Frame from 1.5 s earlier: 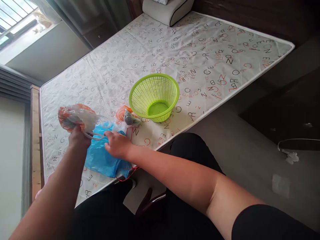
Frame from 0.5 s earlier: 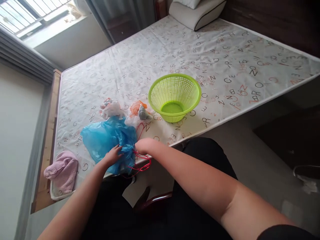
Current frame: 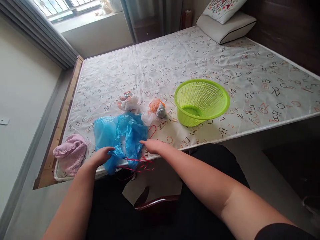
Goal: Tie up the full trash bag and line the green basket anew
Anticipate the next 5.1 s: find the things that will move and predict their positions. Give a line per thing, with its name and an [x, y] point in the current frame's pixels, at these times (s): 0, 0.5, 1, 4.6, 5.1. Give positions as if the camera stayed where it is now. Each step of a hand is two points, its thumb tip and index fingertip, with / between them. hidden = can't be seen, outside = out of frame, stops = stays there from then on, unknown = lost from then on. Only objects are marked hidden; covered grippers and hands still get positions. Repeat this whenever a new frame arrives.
blue drawstring trash bag: [131, 137] [131, 135] [136, 137] [240, 36] [204, 84]
left hand: [109, 156]/[115, 150] [114, 150]/[118, 143] [150, 154]/[142, 139] [221, 14]/[226, 14] [185, 84]/[182, 81]
right hand: [147, 148]/[140, 142] [144, 134]/[144, 134] [154, 135]/[156, 135] outside [235, 71]/[228, 71]

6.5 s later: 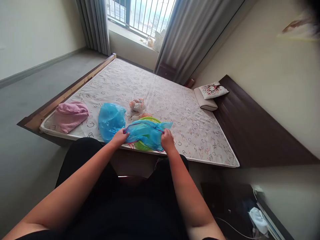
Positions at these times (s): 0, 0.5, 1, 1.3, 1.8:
blue drawstring trash bag: [147, 134] [140, 131] [149, 139] [150, 140] [149, 137]
left hand: [130, 133]/[130, 131] [129, 130]/[128, 128] [133, 128]/[134, 130] [132, 133]/[131, 133] [139, 123]/[139, 121]
right hand: [163, 134]/[159, 132] [152, 129]/[150, 130] [169, 139]/[168, 138] [170, 136]/[171, 137] [165, 128]/[167, 128]

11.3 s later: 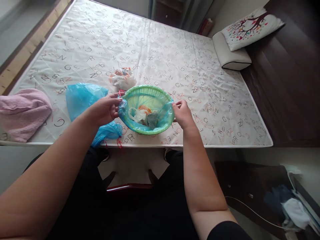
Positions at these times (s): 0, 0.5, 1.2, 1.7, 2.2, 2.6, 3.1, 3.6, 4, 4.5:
green plastic basket: [147, 111] [147, 111] [131, 106] [131, 104] [143, 99] stops
blue drawstring trash bag: [147, 111] [144, 107] [134, 104] [134, 101] [138, 101] [146, 103] [149, 106] [145, 103] [146, 105] [142, 104]
clear bag of orange and gray scraps: [144, 116] [144, 116] [129, 112] [129, 107] [134, 107] stops
left hand: [125, 101]/[125, 93] [114, 93]/[112, 81] [98, 85]/[96, 79] [100, 91]/[95, 84] [106, 93]/[103, 83] [121, 100]/[119, 88] [132, 106]/[133, 96] [118, 95]/[111, 90] [114, 89]/[111, 91] [100, 82]/[101, 89]
right hand: [172, 102]/[174, 103] [169, 103]/[174, 96] [150, 125]/[152, 126] [154, 111]/[156, 111] [161, 104]/[168, 105] [166, 111]/[168, 107] [148, 111]/[153, 110] [179, 98]/[180, 102] [167, 102]/[170, 104] [171, 103]/[175, 105]

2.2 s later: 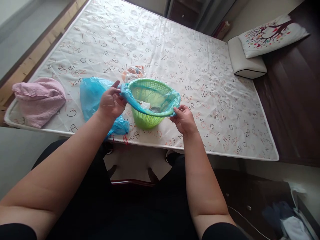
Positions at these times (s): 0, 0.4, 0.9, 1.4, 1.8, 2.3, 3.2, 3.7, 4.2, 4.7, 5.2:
blue drawstring trash bag: [150, 101] [157, 104] [160, 107] [156, 104] [157, 105] [154, 104] [163, 104] [161, 94] [161, 100] stops
clear bag of orange and gray scraps: [149, 107] [149, 107] [149, 107] [149, 107] [149, 107] [149, 107] [164, 107] hidden hidden hidden hidden
left hand: [120, 90]/[118, 80] [134, 99]/[133, 87] [144, 106]/[146, 95] [131, 93]/[125, 88] [128, 87]/[125, 89] [117, 80]/[117, 86] [151, 99]/[146, 100] [151, 98]/[147, 95] [139, 97]/[140, 91] [124, 82]/[120, 82] [138, 86]/[132, 89]
right hand: [172, 106]/[179, 108] [176, 113]/[178, 110] [159, 112]/[164, 112] [190, 102]/[190, 106] [179, 105]/[181, 107] [182, 107]/[186, 109] [188, 98]/[186, 98] [185, 101]/[189, 101] [203, 99]/[205, 99] [213, 100]/[211, 104] [191, 97]/[189, 98]

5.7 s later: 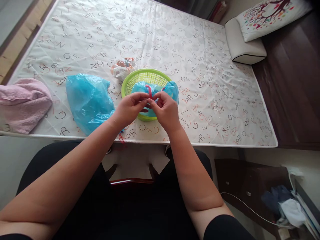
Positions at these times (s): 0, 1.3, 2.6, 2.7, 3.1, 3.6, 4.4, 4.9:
blue drawstring trash bag: [154, 93] [150, 100] [149, 100] [149, 100] [148, 101] [147, 103] stops
left hand: [153, 100]/[150, 99] [152, 107]/[154, 97] [155, 102]/[154, 105] [154, 101]/[154, 106] [154, 99]/[150, 108] [153, 98]/[153, 103] [149, 98]/[150, 100] [148, 94]/[146, 97]
right hand: [146, 99]/[153, 103] [166, 89]/[165, 90] [149, 101]/[150, 102] [149, 100]/[150, 102] [149, 98]/[149, 99] [152, 95]/[151, 90] [157, 93]/[158, 98] [152, 95]/[154, 100]

